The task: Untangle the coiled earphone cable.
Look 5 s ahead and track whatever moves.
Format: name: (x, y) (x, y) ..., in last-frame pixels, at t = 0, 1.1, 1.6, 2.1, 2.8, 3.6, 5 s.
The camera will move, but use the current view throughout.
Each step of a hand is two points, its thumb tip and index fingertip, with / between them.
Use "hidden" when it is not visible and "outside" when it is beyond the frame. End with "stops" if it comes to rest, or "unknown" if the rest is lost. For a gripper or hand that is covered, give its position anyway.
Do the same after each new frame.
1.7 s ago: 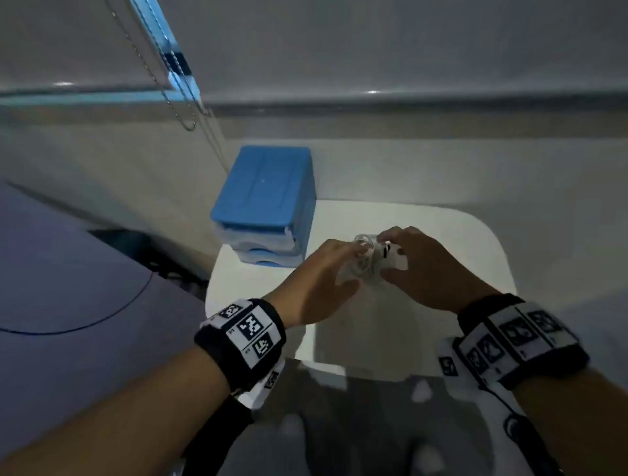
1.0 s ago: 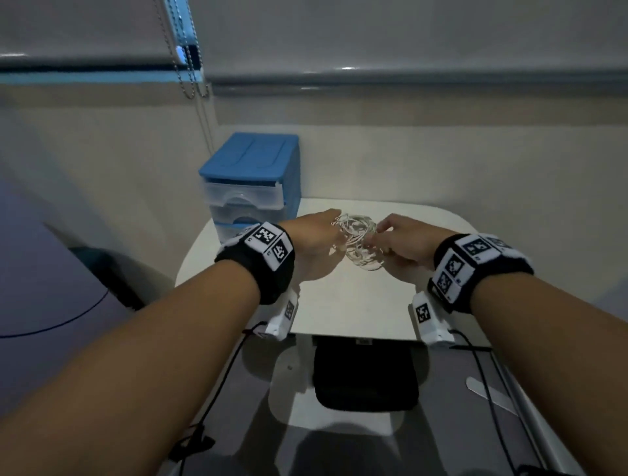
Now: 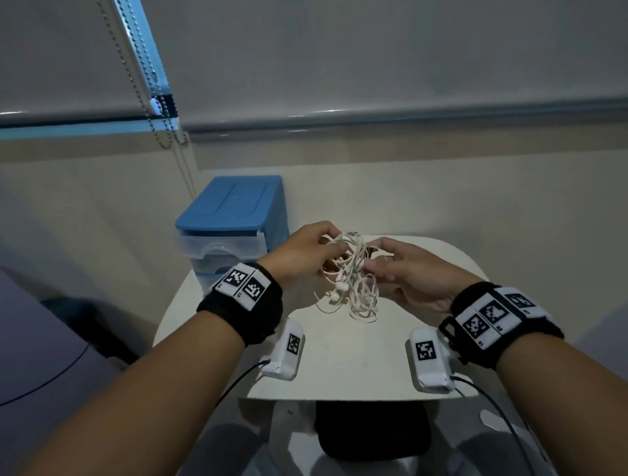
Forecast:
tangled white earphones: (352, 278) (351, 239) (354, 234) (347, 234) (346, 236) (359, 240) (357, 258)
left hand: (347, 245)/(343, 248) (333, 221)/(342, 221) (338, 231)/(348, 217) (339, 228)/(348, 217) (328, 221)/(346, 217) (344, 237)/(346, 218) (357, 235)/(363, 226)
right hand: (364, 265)/(358, 257) (379, 219)/(372, 213) (383, 219)/(376, 206) (358, 238)/(361, 234) (366, 230)/(370, 231) (377, 228)/(374, 224) (363, 241)/(371, 239)

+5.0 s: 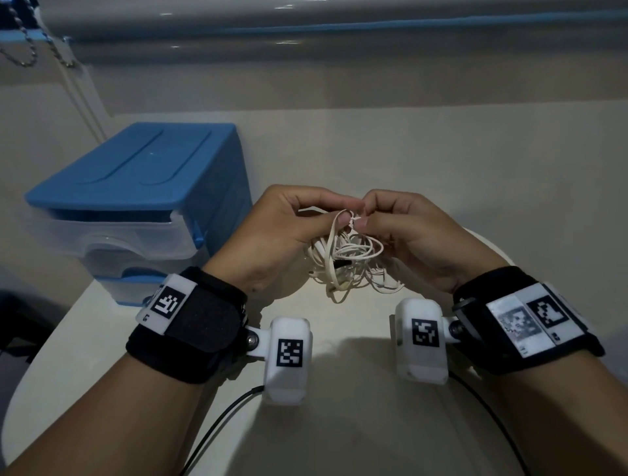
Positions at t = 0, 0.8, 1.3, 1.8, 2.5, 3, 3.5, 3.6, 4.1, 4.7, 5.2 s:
tangled white earphones: (346, 255) (347, 261) (359, 259) (351, 249) (327, 240) (333, 237) (336, 238) (336, 239) (337, 244) (339, 252) (339, 251)
left hand: (348, 220)/(358, 207) (345, 225)/(341, 204) (343, 236)/(358, 230) (331, 222)/(347, 222) (314, 206)/(330, 199) (313, 206)/(329, 199) (334, 210)/(338, 200) (337, 212)/(341, 201) (338, 214)/(346, 207) (339, 221)/(352, 210) (343, 216)/(346, 184)
right hand: (357, 229)/(369, 227) (354, 238)/(354, 238) (388, 172)/(374, 188) (389, 174)/(377, 166) (354, 258)/(352, 243) (359, 235)/(361, 235) (352, 226)/(364, 223) (352, 227)/(361, 223) (343, 222)/(359, 210) (356, 198)/(337, 200) (354, 204)/(352, 203)

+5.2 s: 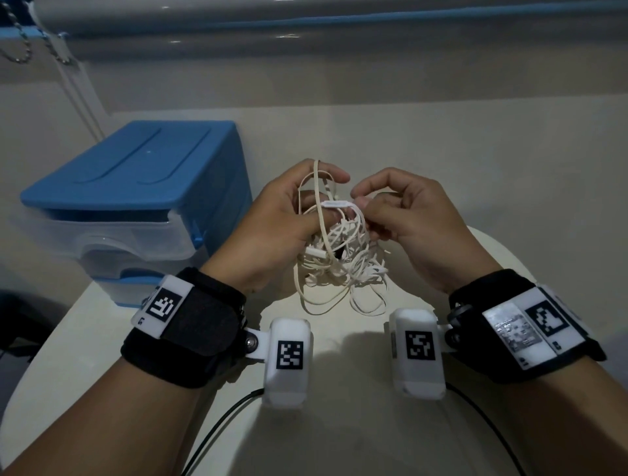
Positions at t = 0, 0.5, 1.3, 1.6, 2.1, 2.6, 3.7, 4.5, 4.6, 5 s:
left hand: (345, 214)/(348, 182) (349, 231)/(360, 187) (328, 226)/(351, 201) (333, 214)/(353, 200) (329, 211)/(337, 192) (320, 204)/(327, 189) (327, 203)/(302, 157) (344, 224)/(345, 226) (340, 224)/(338, 222) (332, 226)/(336, 215)
right hand: (356, 202)/(354, 202) (350, 211)/(347, 213) (400, 179)/(393, 176) (369, 200)/(365, 200) (389, 198)/(380, 186) (356, 210)/(362, 212) (354, 214)/(357, 220) (360, 208)/(361, 210) (365, 205)/(367, 209) (358, 197)/(358, 203)

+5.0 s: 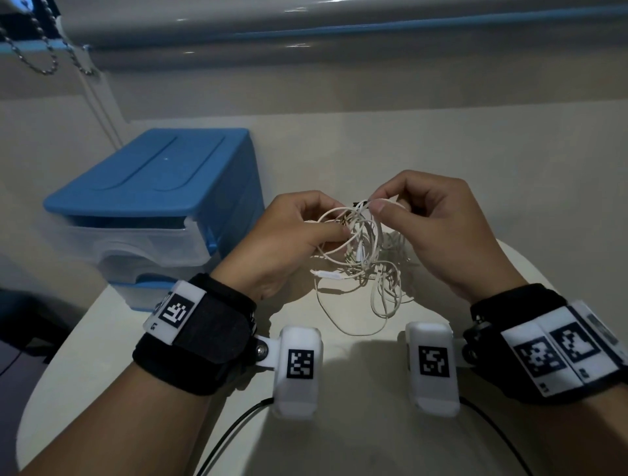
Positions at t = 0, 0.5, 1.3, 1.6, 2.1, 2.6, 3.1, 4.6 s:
tangled white earphones: (363, 253) (366, 247) (354, 264) (364, 265) (358, 251) (347, 255) (352, 262) (359, 258)
left hand: (346, 233)/(349, 222) (328, 195)/(349, 200) (355, 214)/(345, 196) (361, 227)/(363, 211) (359, 203)/(359, 210) (344, 211)/(343, 218) (345, 222)/(338, 231) (347, 219)/(360, 198)
right hand: (372, 204)/(372, 210) (371, 213)/(368, 208) (362, 226)/(364, 228) (375, 199)/(372, 202) (377, 165)/(371, 169) (385, 168)/(379, 166) (423, 151)/(426, 149) (386, 182)/(386, 211)

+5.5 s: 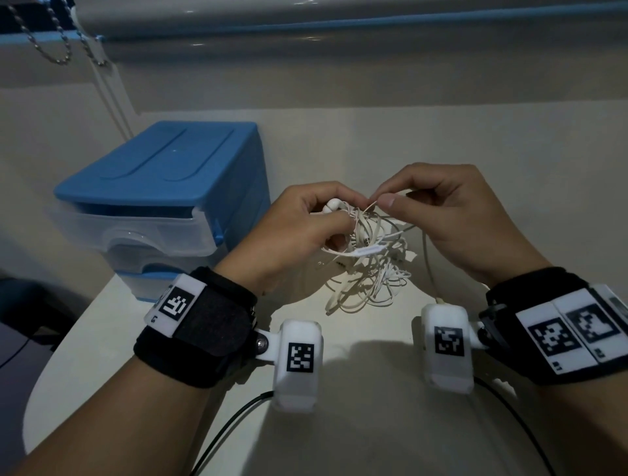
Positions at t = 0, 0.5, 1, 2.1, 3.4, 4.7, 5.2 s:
left hand: (347, 223)/(366, 212) (350, 225)/(365, 223) (349, 222)/(370, 223) (330, 168)/(353, 200) (356, 211)/(360, 181) (357, 206)/(352, 203) (357, 224)/(373, 213)
right hand: (379, 197)/(372, 201) (367, 224)/(365, 224) (365, 220)/(362, 216) (367, 224)/(373, 228) (357, 229)/(366, 223) (365, 194)/(371, 223) (366, 198)/(367, 214)

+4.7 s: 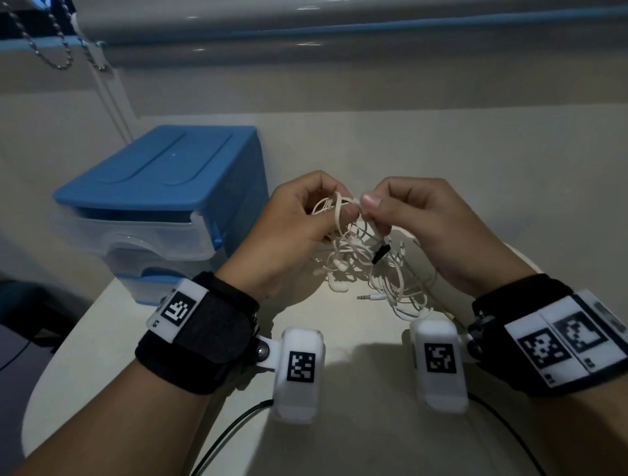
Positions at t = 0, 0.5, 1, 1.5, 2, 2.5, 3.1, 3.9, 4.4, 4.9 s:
tangled white earphones: (366, 253) (365, 256) (367, 254) (365, 258) (360, 253) (366, 258) (369, 257) (356, 237) (350, 231) (351, 223)
left hand: (356, 210)/(350, 206) (356, 227)/(371, 216) (349, 203)/(362, 207) (356, 217)/(366, 219) (348, 208)/(356, 191) (363, 217)/(365, 210) (365, 211)/(372, 203) (333, 181)/(336, 169) (322, 178)/(330, 163) (328, 193)/(336, 164)
right hand: (363, 197)/(369, 227) (364, 202)/(366, 218) (392, 168)/(397, 208) (453, 127)/(437, 138) (359, 212)/(369, 217) (372, 189)/(376, 197) (399, 184)/(401, 191) (426, 180)/(435, 189) (384, 191)/(385, 210) (361, 217)/(368, 234)

